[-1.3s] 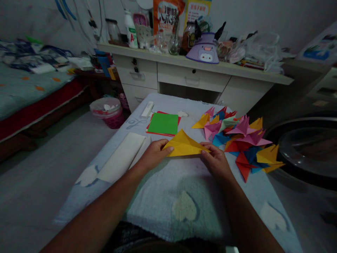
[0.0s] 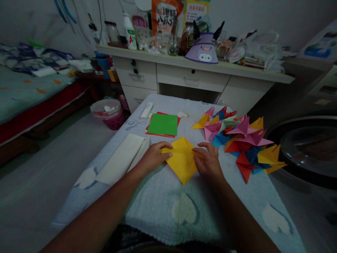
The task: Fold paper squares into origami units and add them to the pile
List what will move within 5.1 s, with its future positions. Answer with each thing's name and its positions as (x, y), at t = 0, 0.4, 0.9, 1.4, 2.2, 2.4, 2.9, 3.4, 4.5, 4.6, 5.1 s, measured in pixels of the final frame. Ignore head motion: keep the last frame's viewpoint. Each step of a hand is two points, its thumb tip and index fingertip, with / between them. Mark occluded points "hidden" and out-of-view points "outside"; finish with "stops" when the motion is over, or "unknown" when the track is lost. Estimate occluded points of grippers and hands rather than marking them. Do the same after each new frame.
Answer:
yellow origami paper: (183, 158) (181, 157) (184, 157) (183, 156) (183, 151) (183, 153) (182, 154) (181, 155) (183, 159) (183, 161) (189, 161)
left hand: (172, 154)/(173, 149) (172, 155)/(173, 151) (171, 157)/(173, 150) (169, 154)/(172, 147) (170, 151)/(173, 149) (170, 152)/(174, 152) (175, 158)/(179, 160) (179, 160)/(182, 161) (176, 157)/(178, 156) (176, 158)/(179, 158) (183, 170)/(186, 172)
right hand: (197, 155)/(193, 150) (189, 160)/(183, 156) (196, 155)/(197, 145) (200, 158)/(199, 147) (196, 155)/(192, 154) (195, 155)/(191, 154) (193, 162)/(187, 159) (187, 164)/(182, 162) (185, 168)/(182, 152) (187, 167)/(183, 152) (194, 160)/(197, 139)

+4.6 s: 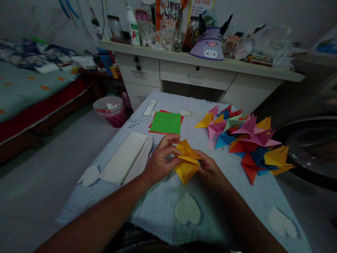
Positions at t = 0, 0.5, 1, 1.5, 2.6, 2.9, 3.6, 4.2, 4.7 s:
yellow origami paper: (187, 160) (193, 161) (192, 171) (191, 159) (188, 156) (189, 156) (189, 158) (188, 161) (188, 161)
left hand: (180, 158)/(183, 157) (188, 170)/(191, 172) (192, 175)/(194, 176) (181, 162)/(188, 163) (184, 156)/(180, 137) (187, 160)/(184, 158) (182, 153)/(182, 149) (184, 165)/(183, 164) (186, 171)/(183, 163)
right hand: (191, 167)/(187, 152) (198, 160)/(202, 139) (195, 158)/(190, 158) (213, 152)/(215, 138) (191, 159)/(191, 160) (192, 158)/(192, 156) (193, 156)/(193, 156) (192, 161)/(196, 151) (189, 166)/(197, 148)

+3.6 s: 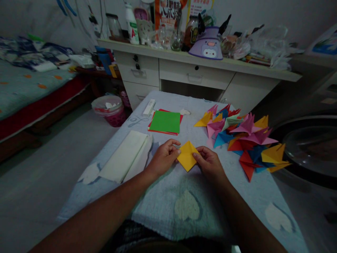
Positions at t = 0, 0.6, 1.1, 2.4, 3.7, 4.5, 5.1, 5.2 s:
left hand: (182, 152)/(182, 147) (183, 163)/(182, 163) (186, 169)/(182, 161) (180, 163)/(184, 153) (180, 162)/(179, 152) (180, 161)/(178, 157) (183, 159)/(186, 149) (182, 158)/(187, 150)
right hand: (192, 154)/(193, 154) (191, 159)/(195, 150) (188, 164)/(196, 146) (186, 160)/(196, 143) (188, 162)/(196, 142) (195, 158)/(195, 145) (196, 157)/(194, 155) (195, 157)/(194, 156)

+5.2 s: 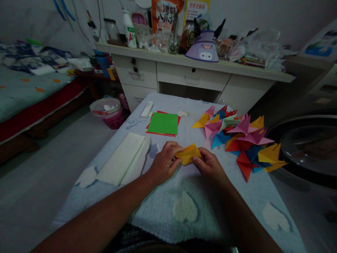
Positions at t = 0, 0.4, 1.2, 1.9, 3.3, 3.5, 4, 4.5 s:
yellow origami paper: (188, 154) (189, 154) (187, 152) (187, 156) (181, 148) (181, 148) (180, 149) (180, 151)
left hand: (180, 159)/(184, 151) (178, 159)/(183, 153) (178, 158)/(185, 150) (178, 164)/(189, 156) (179, 157)/(181, 149) (179, 157)/(181, 152) (177, 159)/(183, 151) (179, 162)/(183, 149)
right hand: (193, 158)/(192, 157) (192, 158)/(192, 156) (194, 158)/(194, 145) (195, 158)/(193, 158) (195, 156)/(194, 148) (196, 157)/(194, 148) (195, 160)/(190, 148) (194, 161)/(189, 151)

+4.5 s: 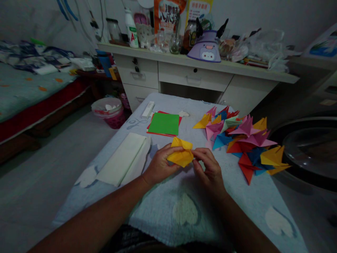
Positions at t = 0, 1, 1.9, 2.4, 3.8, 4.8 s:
yellow origami paper: (181, 152) (182, 155) (187, 160) (185, 160) (187, 160) (182, 151)
left hand: (180, 163)/(185, 150) (182, 162)/(179, 138) (183, 163)/(187, 155) (182, 163)/(186, 155) (182, 164)/(187, 160) (182, 158)/(182, 155)
right hand: (195, 162)/(190, 152) (191, 162)/(192, 158) (192, 162)/(191, 158) (196, 161)/(195, 156) (194, 163)/(191, 163) (198, 160)/(199, 156)

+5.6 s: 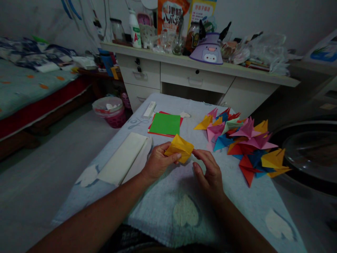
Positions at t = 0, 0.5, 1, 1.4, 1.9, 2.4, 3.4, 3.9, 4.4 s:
yellow origami paper: (180, 149) (181, 149) (182, 148) (181, 148) (181, 149) (182, 153) (180, 160) (180, 167) (180, 172)
left hand: (182, 155)/(180, 151) (183, 159)/(181, 155) (183, 158)/(182, 155) (184, 158)/(180, 155) (182, 160)/(181, 156) (182, 162)/(183, 158) (184, 161)/(181, 147) (185, 160)/(184, 163) (184, 159)/(183, 163)
right hand: (196, 164)/(192, 151) (193, 167)/(191, 151) (194, 166)/(195, 151) (194, 166)/(193, 151) (193, 167)/(190, 153) (191, 168)/(187, 160) (188, 165)/(187, 167) (184, 167)/(184, 171) (182, 168)/(184, 175)

